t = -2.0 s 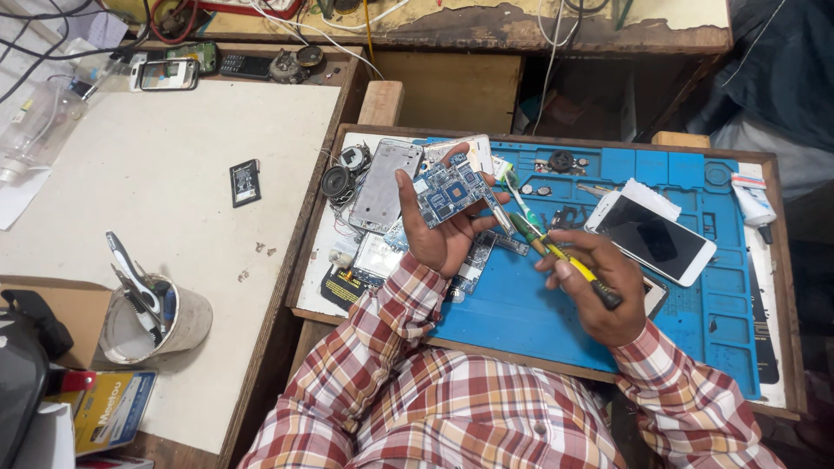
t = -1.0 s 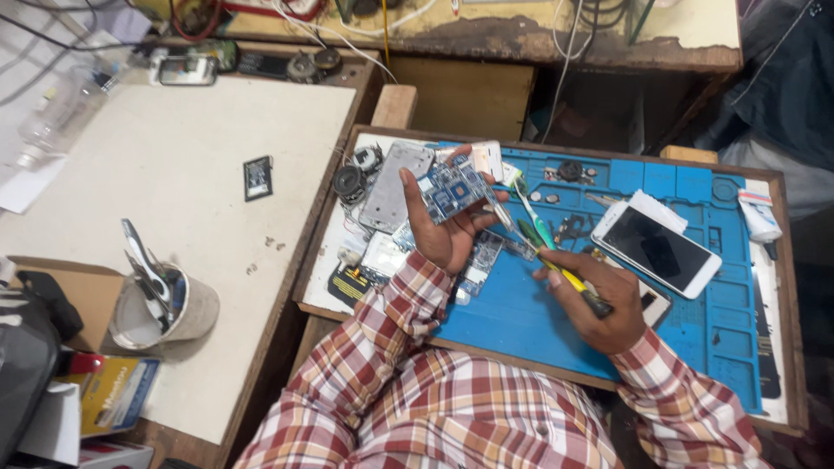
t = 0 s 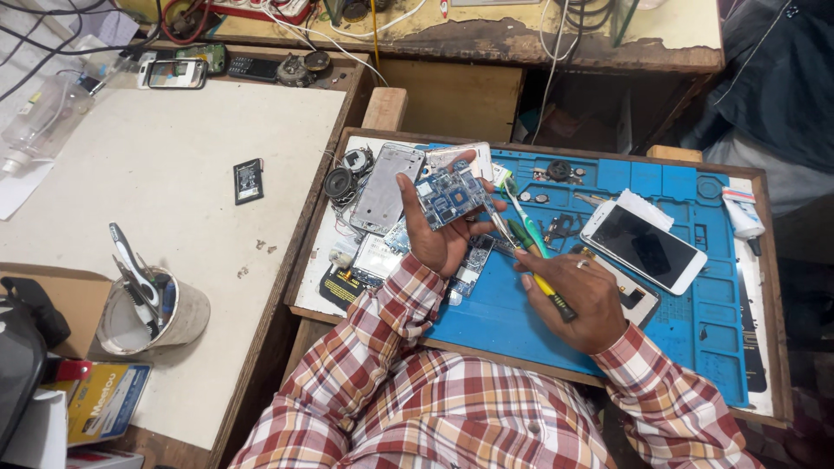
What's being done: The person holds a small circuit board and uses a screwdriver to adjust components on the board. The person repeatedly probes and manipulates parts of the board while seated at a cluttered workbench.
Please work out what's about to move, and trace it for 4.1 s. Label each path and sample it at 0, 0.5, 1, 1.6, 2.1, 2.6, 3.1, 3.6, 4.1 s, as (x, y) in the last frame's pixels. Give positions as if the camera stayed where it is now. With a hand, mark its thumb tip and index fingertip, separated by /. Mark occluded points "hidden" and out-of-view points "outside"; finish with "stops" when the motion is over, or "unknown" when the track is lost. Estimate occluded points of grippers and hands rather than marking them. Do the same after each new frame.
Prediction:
small blue circuit board: (452, 195) (474, 211) (488, 224) (492, 223) (507, 235) (493, 221) (493, 221) (455, 193) (459, 197)
yellow and black screwdriver: (537, 278) (559, 275) (560, 272) (536, 282) (524, 287) (513, 297) (515, 296) (538, 277) (534, 272)
left hand: (395, 180)/(472, 156) (418, 181)/(510, 180) (435, 186)/(517, 194) (437, 182)/(531, 197) (460, 192)/(534, 198) (440, 182)/(529, 194) (439, 181)/(525, 189) (396, 181)/(478, 157) (397, 182)/(479, 161)
right hand: (527, 281)/(518, 252) (546, 273)/(545, 248) (547, 273)/(542, 249) (524, 287)/(524, 262) (509, 289)/(507, 265) (503, 300)/(498, 277) (505, 296)/(499, 273) (527, 277)/(524, 260) (523, 275)/(521, 257)

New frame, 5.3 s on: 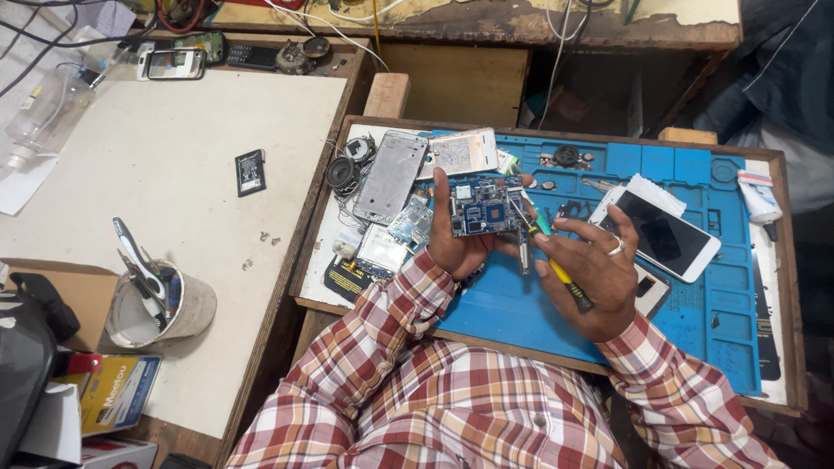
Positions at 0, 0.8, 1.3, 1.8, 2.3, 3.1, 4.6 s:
small blue circuit board: (487, 207) (490, 210) (510, 222) (510, 219) (519, 228) (494, 203) (518, 195)
yellow and black screwdriver: (555, 266) (569, 262) (530, 278) (540, 278) (537, 277) (572, 254) (577, 247)
left hand: (431, 170)/(522, 172) (436, 171)/(524, 177) (463, 180)/(540, 187) (462, 181)/(543, 193) (473, 186)/(549, 201) (434, 169)/(514, 176) (479, 181)/(488, 185)
right hand: (540, 263)/(541, 242) (555, 260)/(552, 241) (516, 282)/(515, 256) (525, 279)/(525, 257) (523, 276)/(521, 255) (543, 245)/(533, 246) (555, 240)/(548, 238)

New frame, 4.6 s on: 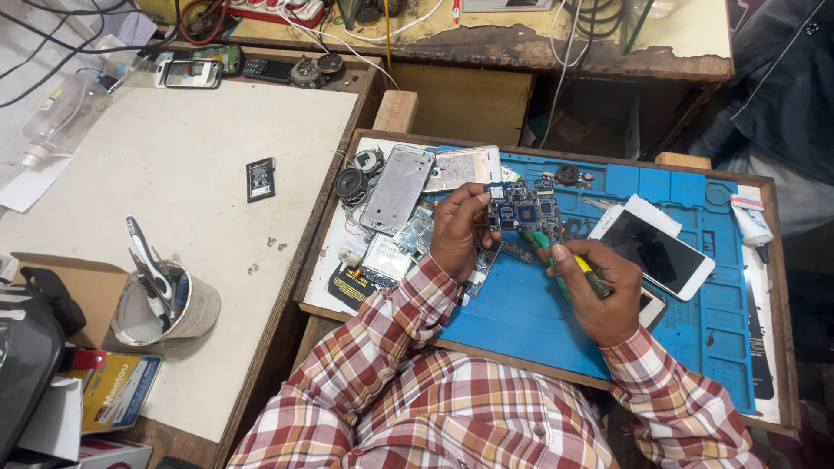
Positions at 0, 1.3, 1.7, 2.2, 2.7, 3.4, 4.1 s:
small blue circuit board: (523, 210) (522, 211) (529, 211) (550, 207) (569, 223) (528, 258) (509, 237)
yellow and black screwdriver: (579, 262) (575, 263) (580, 262) (600, 265) (624, 277) (570, 286) (565, 262)
left hand: (485, 195)/(493, 200) (484, 196)/(491, 200) (492, 201)/(501, 193) (435, 373)/(452, 355) (433, 351)/(432, 322) (407, 396)/(415, 386) (418, 408)/(439, 395)
right hand: (558, 254)/(550, 252) (553, 258)/(548, 256) (560, 255)/(553, 254) (576, 245)/(573, 253) (595, 261)/(591, 266) (551, 283)/(558, 283) (540, 259)/(545, 260)

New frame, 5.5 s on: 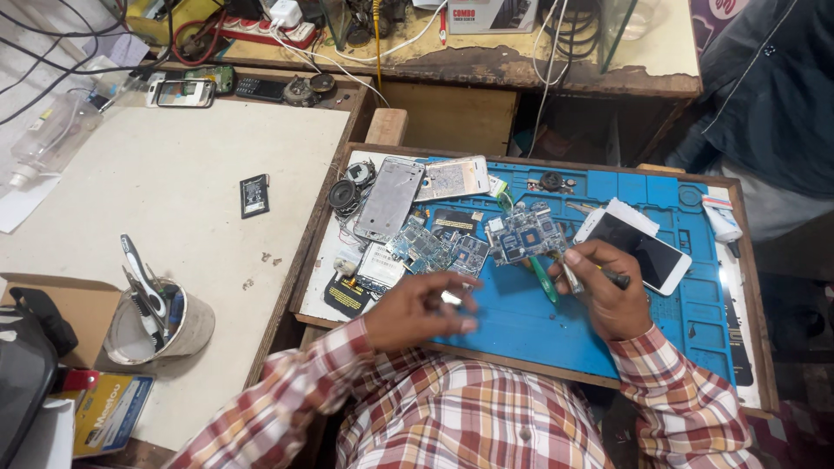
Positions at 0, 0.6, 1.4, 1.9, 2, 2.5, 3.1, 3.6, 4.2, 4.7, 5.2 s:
small blue circuit board: (526, 234) (517, 247) (495, 259) (453, 236) (447, 236) stops
yellow and black screwdriver: (593, 268) (587, 272) (555, 288) (573, 269) (579, 277) (552, 280) (552, 283) (551, 293) (538, 295) (534, 299) (531, 300)
left hand: (468, 329)/(478, 291) (494, 260)/(503, 253) (439, 246)/(512, 224) (407, 218)/(475, 207) (397, 215)/(464, 202) (393, 216)/(468, 200) (393, 216)/(470, 202) (387, 222)/(454, 198) (389, 221)/(460, 198) (390, 221)/(461, 199) (389, 223)/(440, 191)
right hand: (572, 256)/(560, 264) (562, 265)/(551, 275) (532, 287)/(524, 297) (557, 270)/(546, 271) (561, 272)/(550, 269) (540, 288)/(534, 267) (542, 290)/(536, 274) (539, 293)/(537, 278) (527, 297)/(526, 286) (522, 298)/(522, 287) (521, 299)/(520, 288)

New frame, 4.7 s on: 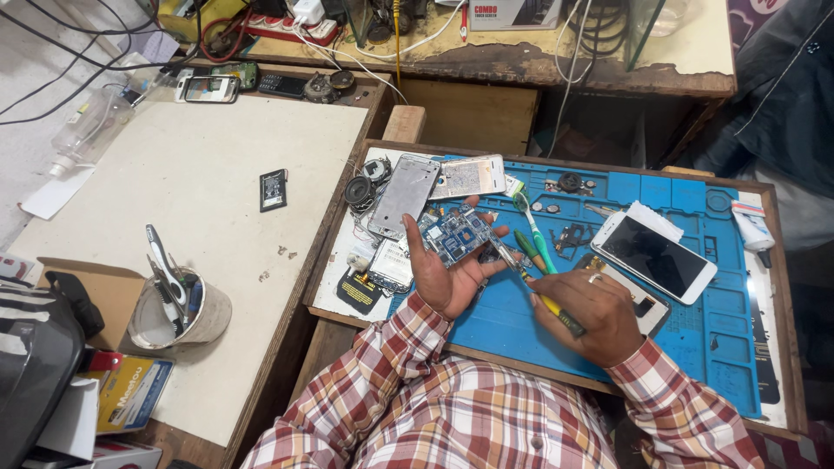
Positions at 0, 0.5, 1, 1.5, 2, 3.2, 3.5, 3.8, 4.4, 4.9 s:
left hand: (402, 218)/(475, 198) (400, 220)/(453, 188) (402, 220)/(459, 195) (401, 221)/(455, 196) (398, 221)/(454, 195) (400, 223)/(450, 197) (397, 224)/(448, 197) (396, 225)/(447, 196) (390, 227)/(442, 196) (396, 228)/(456, 198)

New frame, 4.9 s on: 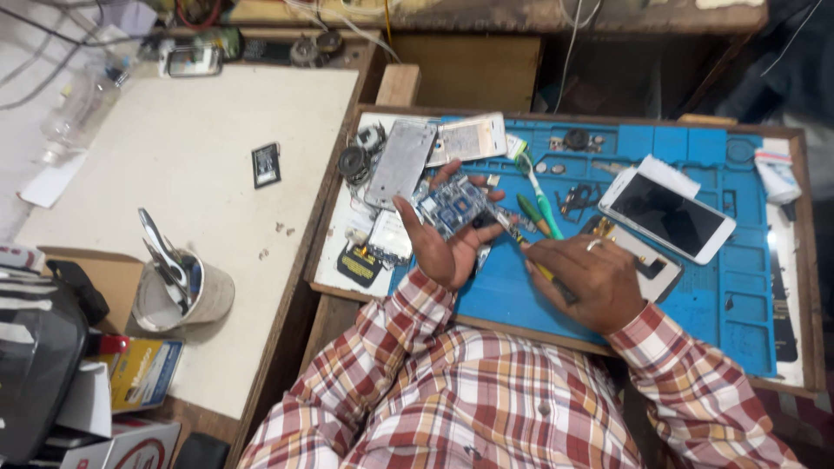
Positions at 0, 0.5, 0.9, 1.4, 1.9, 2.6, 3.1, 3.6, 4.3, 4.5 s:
right hand: (531, 269)/(528, 251) (529, 270)/(530, 257) (528, 270)/(526, 257) (529, 271)/(529, 259) (528, 272)/(530, 264) stops

